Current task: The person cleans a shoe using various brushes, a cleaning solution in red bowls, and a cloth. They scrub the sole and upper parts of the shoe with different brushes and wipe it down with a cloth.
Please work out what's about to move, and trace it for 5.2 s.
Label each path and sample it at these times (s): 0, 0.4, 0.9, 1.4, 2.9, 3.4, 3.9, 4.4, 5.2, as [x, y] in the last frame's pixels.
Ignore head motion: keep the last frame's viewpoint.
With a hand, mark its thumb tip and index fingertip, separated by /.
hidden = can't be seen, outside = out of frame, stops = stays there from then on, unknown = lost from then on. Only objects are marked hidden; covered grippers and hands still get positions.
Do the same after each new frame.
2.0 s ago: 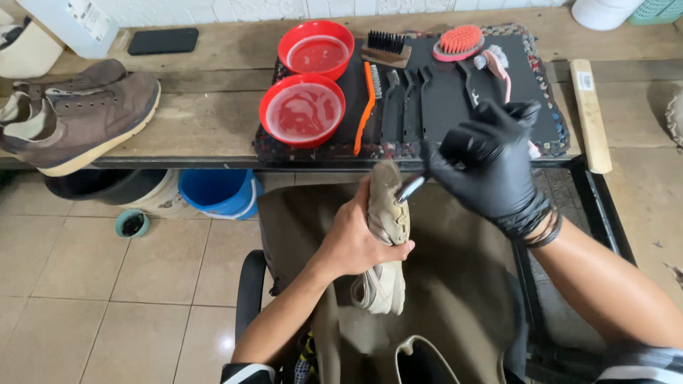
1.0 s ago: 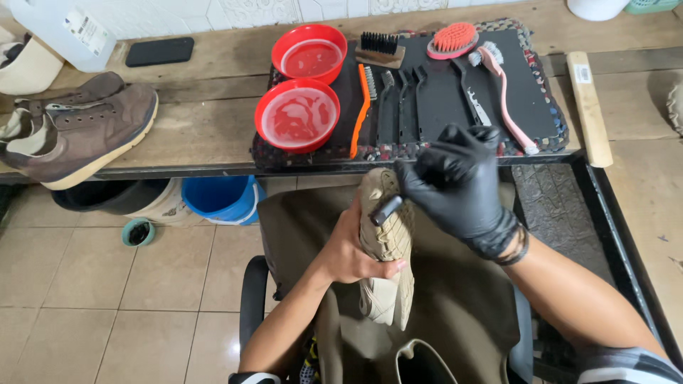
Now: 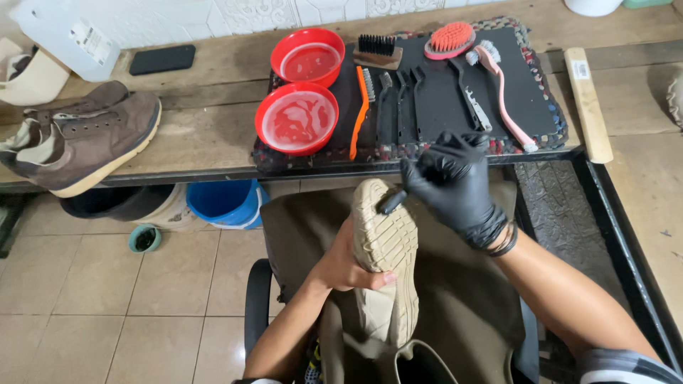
beige sneaker: [386, 259] [385, 261] [383, 262] [378, 260] [365, 262] [364, 263] [357, 266] [373, 270] [376, 267]
small black detail brush: [407, 191] [420, 175] [412, 183] [406, 181] hidden [427, 98] stops
small black detail brush: [416, 103] [416, 103] [416, 103] [416, 103] [418, 84] [351, 93] [357, 113] [404, 207] [401, 207]
left hand: [394, 279]/[391, 214] [390, 292]/[393, 224] [393, 284]/[396, 228] [391, 282]/[392, 241] [365, 286]/[371, 200] [364, 288]/[371, 202] [356, 289]/[362, 202] [379, 291]/[384, 256] [382, 288]/[385, 258]
right hand: [409, 150]/[434, 177] [419, 141]/[445, 172] [402, 150]/[430, 176] [398, 157]/[420, 180] [415, 84]/[428, 99] [360, 92]/[358, 88] [366, 121]/[356, 110] [416, 206]/[406, 195] [415, 211]/[403, 198]

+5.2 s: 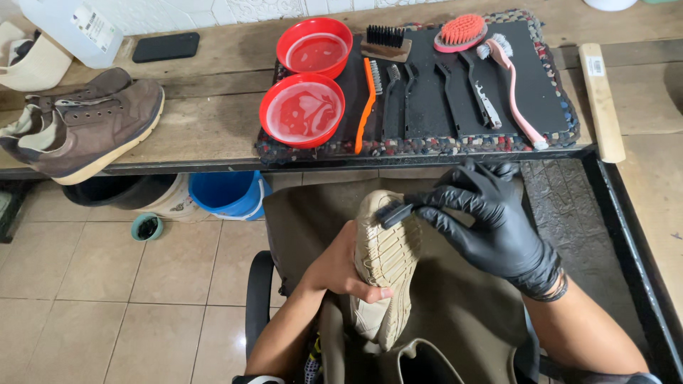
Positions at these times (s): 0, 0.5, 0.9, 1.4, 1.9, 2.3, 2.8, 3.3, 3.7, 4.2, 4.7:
beige sneaker: [384, 267] [380, 269] [381, 264] [376, 267] [377, 262] [377, 262] [376, 258] [367, 253] [374, 254] [361, 256] [374, 260]
small black detail brush: [413, 207] [437, 200] [404, 222] [444, 188] [426, 186] [407, 208] [404, 214] [445, 165] [446, 92] [441, 103] [441, 103]
left hand: [390, 289]/[393, 258] [388, 291]/[390, 251] [395, 290]/[391, 261] [383, 286]/[392, 235] [401, 272]/[381, 204] [402, 266]/[373, 197] [400, 262]/[368, 192] [391, 256]/[357, 188] [398, 255]/[367, 197] [380, 258]/[352, 205] [397, 260]/[366, 199]
right hand: [427, 211]/[415, 198] [441, 209]/[440, 201] [421, 219]/[421, 219] [448, 193]/[443, 184] [433, 192]/[420, 177] [421, 210]/[404, 204] [420, 212]/[401, 199] [450, 169]/[443, 158] [441, 95]/[447, 80] [535, 130]/[542, 110] outside

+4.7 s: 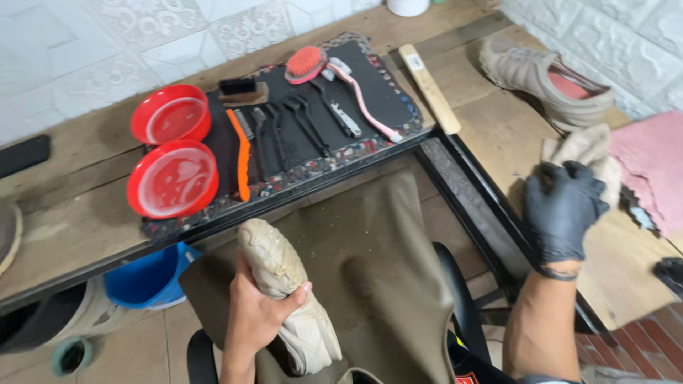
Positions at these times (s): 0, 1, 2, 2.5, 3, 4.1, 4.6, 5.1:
beige sneaker: [288, 295] [298, 318] [297, 312] [291, 311] [295, 309] [299, 301] [302, 302] [301, 294]
beige cloth: [589, 158] [222, 259] [269, 245] [276, 251] [289, 249] [328, 266] hidden hidden
left hand: [307, 287]/[263, 241] [308, 292]/[285, 264] [316, 318]/[290, 248] [311, 317]/[284, 246] [310, 321]/[284, 250] [314, 321]/[269, 244] [320, 312]/[272, 236] [317, 303]/[262, 239]
right hand: [532, 176]/[545, 167] [271, 265]/[243, 241] [314, 272]/[294, 241] [303, 276]/[280, 246] [311, 242]/[290, 220] [355, 249]/[338, 226] unknown

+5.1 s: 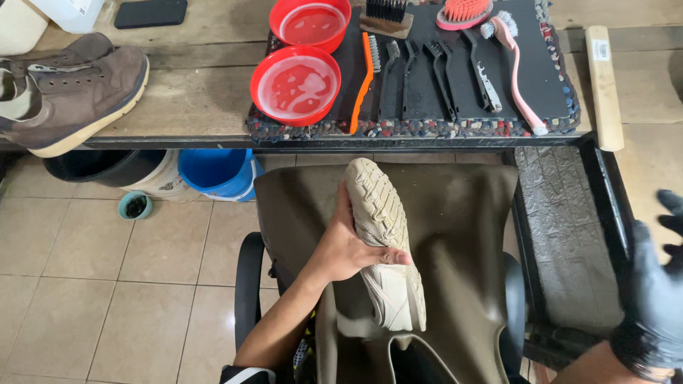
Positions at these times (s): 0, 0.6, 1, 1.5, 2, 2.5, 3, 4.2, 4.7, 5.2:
beige sneaker: [385, 243] [400, 254] [382, 228] [364, 194] [350, 184] [348, 202] [367, 242] [376, 229] [372, 217] [374, 220]
small black detail brush: [448, 78] [448, 78] [441, 47] [368, 4] [329, 19] [350, 56] [428, 156] [432, 146] [421, 152] [413, 172]
left hand: [404, 259]/[362, 175] [396, 288]/[405, 214] [374, 252]/[376, 191] [375, 225]/[359, 167] [362, 212]/[328, 145] [356, 212]/[323, 142] [376, 256]/[339, 157] [387, 242]/[351, 156] [382, 232]/[345, 151] [380, 234]/[350, 156]
right hand: [618, 220]/[636, 196] [468, 126]/[466, 102] [439, 48]/[447, 28] [385, 16]/outside [344, 22]/[334, 10] [367, 55]/[359, 37] [433, 103]/[465, 131] [437, 117]/[457, 135] [432, 110]/[451, 135] [429, 130]/[451, 160]

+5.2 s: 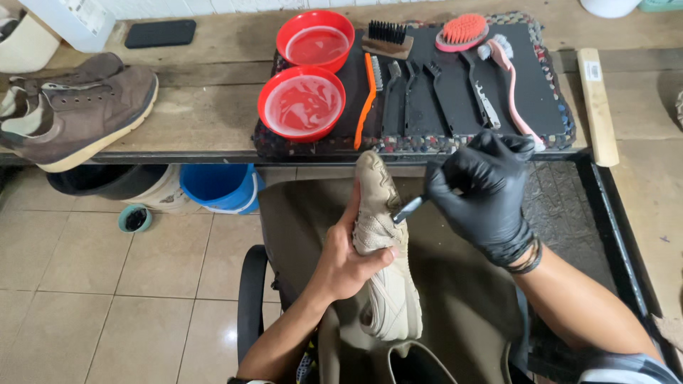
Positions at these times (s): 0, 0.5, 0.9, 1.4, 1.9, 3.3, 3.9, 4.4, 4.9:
beige sneaker: [384, 245] [383, 247] [372, 243] [362, 245] [376, 250] [376, 246] [378, 255] [375, 253] [374, 248]
small black detail brush: [423, 198] [431, 182] [389, 95] [337, 90] [411, 216] [421, 190] [421, 204] [417, 221] [409, 219]
left hand: [391, 260]/[359, 182] [389, 257]/[357, 181] [379, 254]/[347, 178] [370, 254]/[337, 181] [381, 257]/[348, 184] [381, 245]/[347, 174] [382, 251]/[357, 177] [379, 250]/[372, 191] [375, 244]/[362, 189]
right hand: [438, 158]/[459, 188] [439, 150]/[460, 180] [401, 102]/[403, 83] [359, 106]/[343, 84] [421, 166]/[448, 195] [427, 154]/[453, 187] [427, 163]/[453, 192] [435, 179]/[452, 206] [430, 177]/[448, 203]

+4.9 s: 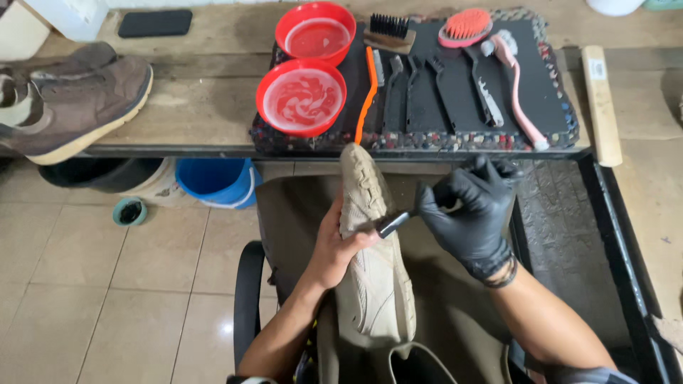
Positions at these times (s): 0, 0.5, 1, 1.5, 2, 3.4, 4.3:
beige sneaker: [375, 242] [352, 221] [347, 220] [370, 245] [367, 243] [369, 233] [371, 243]
small black detail brush: [411, 213] [341, 73] [361, 109] [393, 202] [384, 210] [401, 194] [404, 196]
left hand: [376, 238]/[363, 183] [348, 216]/[311, 173] [348, 220]/[304, 173] [366, 252]/[354, 190] [366, 240]/[358, 180] [364, 245]/[355, 182] [370, 253]/[370, 194]
right hand: [432, 170]/[450, 197] [367, 86]/[361, 65] [388, 122]/[377, 109] [387, 160]/[416, 182] [386, 163]/[419, 185] [404, 167]/[422, 193] [398, 159]/[417, 187]

